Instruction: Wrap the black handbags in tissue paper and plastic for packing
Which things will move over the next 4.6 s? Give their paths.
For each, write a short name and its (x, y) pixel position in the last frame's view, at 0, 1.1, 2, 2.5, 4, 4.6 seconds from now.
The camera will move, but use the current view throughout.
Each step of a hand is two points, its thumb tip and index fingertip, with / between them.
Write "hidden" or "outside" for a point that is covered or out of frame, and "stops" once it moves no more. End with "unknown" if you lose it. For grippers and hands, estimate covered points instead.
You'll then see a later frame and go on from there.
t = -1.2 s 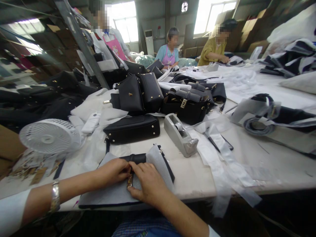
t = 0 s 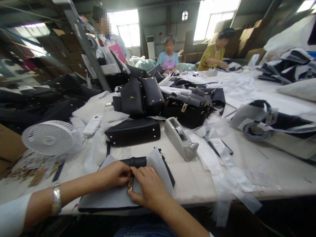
left hand: (133, 180)/(125, 182) (130, 190)/(129, 190) (128, 177)/(136, 177) (130, 177)/(133, 181) (140, 185)/(137, 182) (125, 187)/(128, 192)
right hand: (130, 192)/(130, 170) (139, 190)/(131, 168) (141, 189)/(135, 160) (140, 189)/(132, 179) (137, 200)/(127, 195) (139, 196)/(131, 196)

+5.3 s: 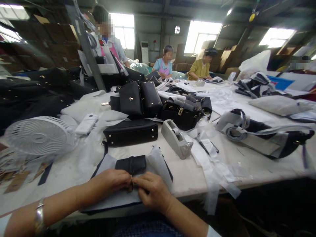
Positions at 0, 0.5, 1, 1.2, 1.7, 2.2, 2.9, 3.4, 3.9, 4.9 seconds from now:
left hand: (128, 184)/(128, 190) (127, 187)/(127, 193) (125, 187)/(126, 186) (125, 183)/(124, 187) (129, 186)/(126, 192) (125, 195)/(126, 192) (127, 188)/(129, 192) (129, 224)/(124, 231) outside (132, 191)/(133, 189)
right hand: (141, 188)/(130, 183) (139, 190)/(129, 186) (134, 189)/(129, 181) (131, 191)/(128, 179) (131, 187)/(130, 185) (133, 188)/(130, 185) stops

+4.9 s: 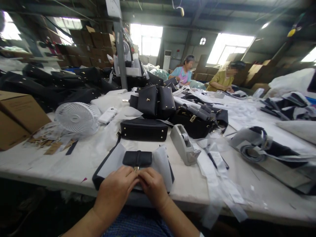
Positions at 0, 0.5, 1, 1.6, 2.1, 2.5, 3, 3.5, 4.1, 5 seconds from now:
left hand: (136, 179)/(137, 178) (109, 212)/(116, 206) (112, 200)/(122, 188) (106, 191)/(113, 193) (99, 201)/(104, 188) (130, 175)/(136, 169) (134, 174)/(137, 166) (131, 177)/(138, 170) (127, 182)/(135, 178) (134, 170)/(134, 175)
right hand: (138, 176)/(135, 174) (138, 175)/(135, 173) (139, 175)/(135, 173) (140, 173)/(136, 170) (139, 174)/(135, 172) (141, 173)/(136, 170) (142, 172)/(136, 166) (139, 175)/(135, 171) (136, 176)/(134, 173) (136, 179)/(135, 175)

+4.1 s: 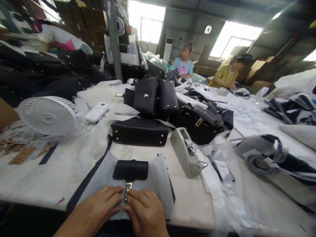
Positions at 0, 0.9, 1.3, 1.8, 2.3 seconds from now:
left hand: (116, 204)/(126, 199) (126, 187)/(125, 194) (117, 202)/(126, 183) (95, 214)/(119, 204) (97, 214)/(119, 204)
right hand: (127, 207)/(124, 198) (126, 207)/(125, 200) (128, 218)/(127, 200) (143, 219)/(138, 204) (137, 227)/(136, 207)

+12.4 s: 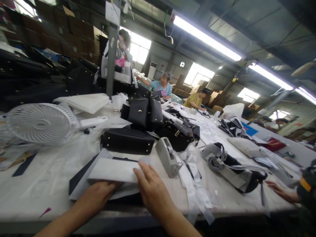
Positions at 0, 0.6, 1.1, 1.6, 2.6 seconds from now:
white foam padding sheet: (116, 170) (108, 179) (114, 183) (116, 183) (123, 174)
left hand: (109, 188)/(121, 185) (111, 192)/(117, 189) unknown
right hand: (141, 185)/(135, 172) (130, 181)/(126, 174) (125, 197)/(122, 182) (124, 201)/(123, 183) (134, 205)/(128, 195)

